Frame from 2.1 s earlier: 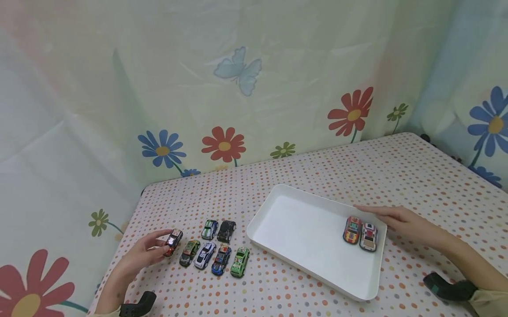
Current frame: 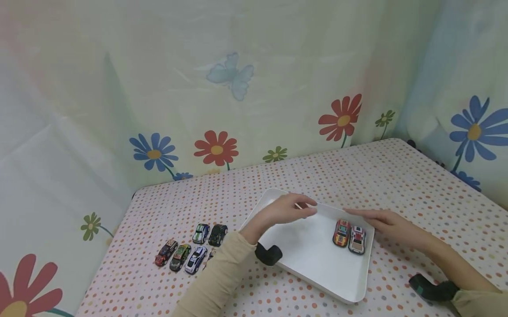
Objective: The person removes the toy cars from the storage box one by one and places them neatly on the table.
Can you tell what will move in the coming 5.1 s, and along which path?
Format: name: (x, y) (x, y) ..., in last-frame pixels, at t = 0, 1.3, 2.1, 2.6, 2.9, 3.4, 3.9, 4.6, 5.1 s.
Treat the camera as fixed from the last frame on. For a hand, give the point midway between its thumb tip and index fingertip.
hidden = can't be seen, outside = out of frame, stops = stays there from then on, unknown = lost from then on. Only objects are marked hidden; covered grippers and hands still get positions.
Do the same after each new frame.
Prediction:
orange and red toy car: (342, 233) (344, 235) (298, 214) (246, 214) (205, 213) (186, 224) (187, 228) stops
left hand: (326, 208) (355, 229) (310, 211) (258, 210) (217, 210) (199, 219) (198, 225) (231, 195) (344, 219)

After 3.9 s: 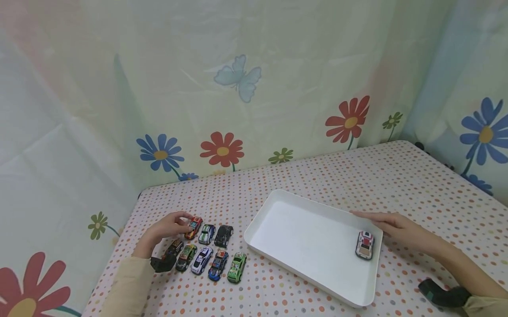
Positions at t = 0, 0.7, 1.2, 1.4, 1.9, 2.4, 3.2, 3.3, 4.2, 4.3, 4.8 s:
white and pink toy car: (365, 245) (365, 245) (365, 245) (365, 245) (365, 245) (366, 244) (337, 219) (327, 215) (191, 208) (185, 211) (181, 223)
left hand: (204, 225) (237, 196) (352, 221) (363, 231) (378, 241) (380, 239) (350, 217) (339, 212) (202, 204) (195, 207) (191, 220)

